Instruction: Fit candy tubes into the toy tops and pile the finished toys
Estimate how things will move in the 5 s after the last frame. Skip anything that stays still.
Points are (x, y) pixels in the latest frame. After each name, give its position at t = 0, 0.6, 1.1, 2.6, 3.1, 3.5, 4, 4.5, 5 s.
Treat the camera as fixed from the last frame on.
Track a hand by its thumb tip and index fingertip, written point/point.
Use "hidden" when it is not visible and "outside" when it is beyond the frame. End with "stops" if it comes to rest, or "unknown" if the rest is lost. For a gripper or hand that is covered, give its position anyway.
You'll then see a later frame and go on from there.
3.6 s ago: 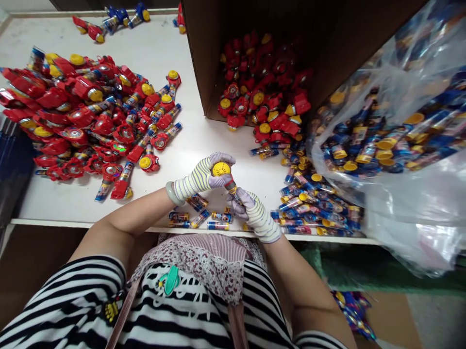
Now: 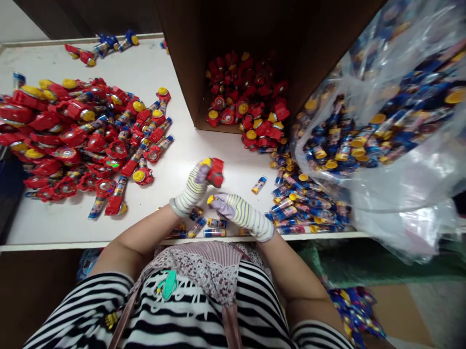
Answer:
blue candy tube with yellow cap: (216, 203) (232, 192) (229, 194) hidden hidden hidden hidden hidden hidden
red toy top with yellow dial: hidden hidden hidden hidden hidden hidden (211, 154) (195, 160) (199, 163)
blue candy tube with yellow cap: (258, 184) (258, 184) (258, 184) (258, 184) (213, 130) (222, 135) (233, 140) (214, 177) (214, 192)
red toy top with yellow dial: hidden hidden hidden hidden hidden hidden (243, 162) (237, 170) (237, 170)
left hand: (208, 162)/(218, 171) (219, 171)/(213, 157) (222, 181)/(217, 166) unknown
right hand: (210, 205)/(210, 211) (226, 191)/(227, 184) (221, 192)/(222, 194) (234, 162)/(231, 156) (213, 141)/(212, 141) (267, 98)/(272, 104) (233, 149)/(232, 142) (218, 177)/(220, 173) (214, 186)/(213, 193)

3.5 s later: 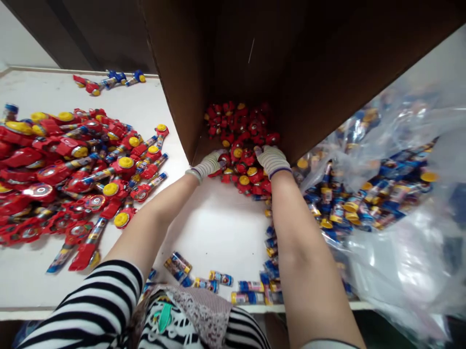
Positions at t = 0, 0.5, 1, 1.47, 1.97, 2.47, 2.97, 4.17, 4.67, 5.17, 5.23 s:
red toy top with yellow dial: hidden (201, 199) (181, 212) (185, 220) (181, 227) outside hidden hidden hidden hidden hidden
blue candy tube with yellow cap: (213, 187) (224, 196) (200, 248) (198, 275) (184, 285) outside hidden hidden hidden hidden hidden
red toy top with yellow dial: hidden (194, 234) (194, 234) (194, 234) (194, 234) (194, 234) (192, 230) (184, 251) (176, 256) outside outside
blue candy tube with yellow cap: hidden (215, 278) (215, 278) (215, 278) (215, 278) (215, 278) (212, 271) (202, 272) (199, 279) (19, 142) (2, 140)
red toy top with yellow dial: hidden (235, 207) (230, 219) stops
left hand: (225, 162)/(227, 151) (204, 198)/(203, 187) (187, 208)/(190, 197) (196, 223)/(198, 215) (191, 238)/(197, 224) (25, 117)/(12, 106) (202, 236)/(194, 223) (197, 257)/(195, 234) (193, 261)/(192, 238) (36, 132)/(41, 136) (56, 143)/(62, 142)
right hand: (258, 146)/(263, 150) (224, 192)/(224, 183) (206, 229)/(209, 221) (200, 244)/(199, 248) (195, 251)/(193, 261) (240, 254)/(237, 239) (216, 273)/(214, 261) (200, 262)/(197, 271) (200, 262)/(194, 281) (241, 257)/(236, 244) (240, 258)/(235, 245)

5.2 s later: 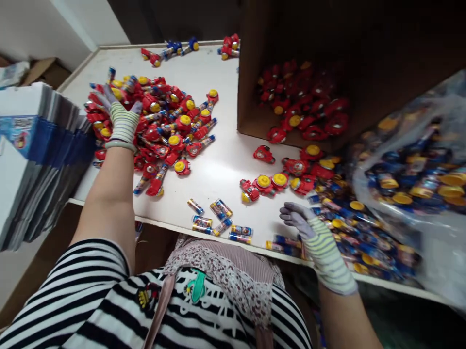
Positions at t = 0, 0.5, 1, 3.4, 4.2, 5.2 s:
red toy top with yellow dial: (264, 183) (264, 183) (264, 183) (264, 183) (245, 175) (244, 179)
blue candy tube with yellow cap: hidden hidden hidden (288, 210) (268, 205) (258, 199)
left hand: (158, 90)/(155, 95) (247, 199)/(253, 196) (255, 187)/(253, 179) (179, 108)/(174, 98) (255, 178)/(246, 165) (258, 188)/(252, 167)
right hand: (292, 212)/(284, 204) (321, 229)/(313, 219) (301, 214)/(301, 205) (295, 215)/(289, 207) (265, 206)/(271, 201) (254, 199)/(252, 202)

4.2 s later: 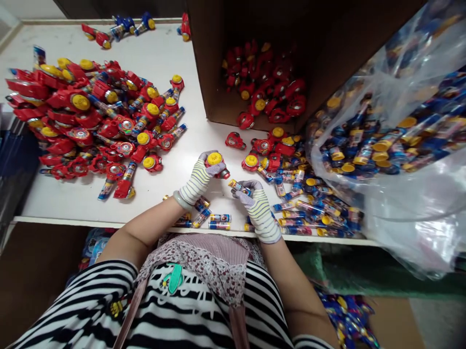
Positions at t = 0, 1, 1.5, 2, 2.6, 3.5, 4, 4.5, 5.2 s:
red toy top with yellow dial: (216, 162) (215, 166) (182, 136) (76, 100) stops
blue candy tube with yellow cap: (240, 188) (230, 184) (206, 153) hidden hidden hidden hidden hidden hidden
red toy top with yellow dial: (251, 162) (251, 162) (251, 162) (251, 162) (226, 170) (216, 175) (166, 143) (52, 66) (52, 66)
blue candy tube with yellow cap: hidden hidden hidden (291, 193) (269, 185) (232, 193) (200, 150) hidden hidden
red toy top with yellow dial: (235, 142) (235, 142) (235, 142) (235, 142) (235, 142) (235, 142) (235, 142) (235, 142) (217, 166)
blue candy tube with yellow cap: hidden hidden hidden hidden (246, 174) (246, 174) (246, 174) (177, 155) (242, 175)
left hand: (225, 163)/(216, 152) (227, 173)/(220, 153) (193, 136)/(183, 118) (200, 128)/(193, 117) (225, 165)/(226, 164) (225, 168)/(224, 175) (170, 130)/(175, 134) (195, 116)/(196, 109) (224, 172)/(224, 164)
right hand: (237, 189)/(242, 184) (225, 184)/(225, 187) (231, 188)/(227, 178) (285, 193)/(284, 186) (262, 185)/(266, 180) (226, 192)/(226, 198) (213, 174)/(209, 171) (175, 161)/(177, 157) (240, 176)/(238, 169)

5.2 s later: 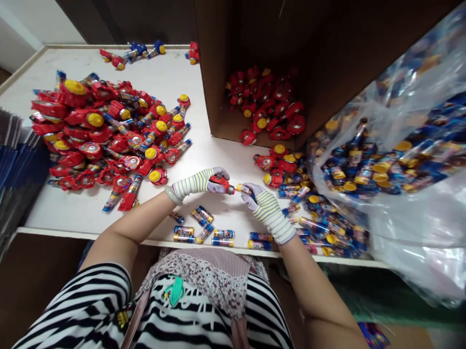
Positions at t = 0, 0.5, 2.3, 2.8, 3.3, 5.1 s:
red toy top with yellow dial: (221, 182) (219, 191) (212, 194) (51, 91) hidden hidden
blue candy tube with yellow cap: (245, 190) (236, 206) (230, 215) (57, 70) hidden hidden
red toy top with yellow dial: (264, 162) (264, 162) (264, 162) (264, 162) (267, 159) (222, 182)
blue candy tube with yellow cap: hidden hidden hidden hidden (206, 214) (234, 206)
left hand: (227, 188)/(227, 180) (225, 184)/(224, 188) (219, 188)/(219, 191) (81, 79)/(66, 82) (270, 170)/(277, 154) (229, 172)/(227, 170)
right hand: (243, 192)/(241, 185) (227, 207)/(228, 207) (224, 204)/(219, 221) (215, 223)/(212, 211) (203, 214)/(205, 210) (233, 193)/(223, 200)

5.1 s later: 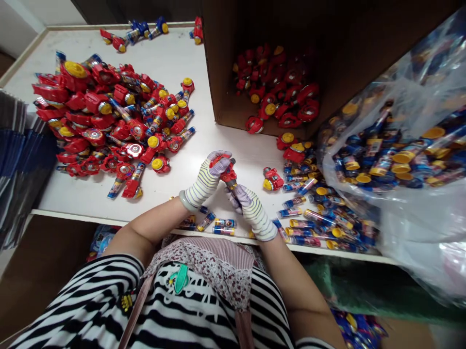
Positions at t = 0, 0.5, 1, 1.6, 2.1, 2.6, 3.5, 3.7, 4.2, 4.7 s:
red toy top with yellow dial: (225, 171) (49, 55) hidden hidden hidden hidden hidden hidden hidden hidden
red toy top with yellow dial: (272, 179) (272, 179) (272, 179) (247, 162) (229, 169) (231, 180) (63, 59) hidden hidden hidden
blue candy tube with yellow cap: hidden hidden (292, 213) (268, 191) (248, 188) (244, 203) hidden hidden hidden hidden
red toy top with yellow dial: (294, 153) (294, 153) (294, 153) (294, 153) (294, 153) (294, 153) (294, 153) (296, 155) (244, 169) (236, 178)
blue candy tube with yellow cap: hidden hidden hidden hidden hidden hidden (290, 202) (289, 204) (281, 201) (252, 192)
left hand: (232, 161)/(230, 159) (111, 68)/(88, 54) (252, 154)/(248, 145) (248, 158)/(248, 149) (236, 166)/(236, 162) (240, 181)/(240, 174) (227, 117)/(225, 88) (288, 159)/(306, 136) (247, 163)/(253, 162) (243, 164)/(240, 171)
right hand: (235, 183)/(225, 190) (283, 207)/(277, 201) (291, 218)/(285, 209) (268, 192)/(267, 181) (243, 189)/(244, 180) (242, 191)/(233, 201) (289, 206)/(286, 199) (293, 211)/(290, 201) (276, 199)/(279, 190) (245, 193)/(246, 186)

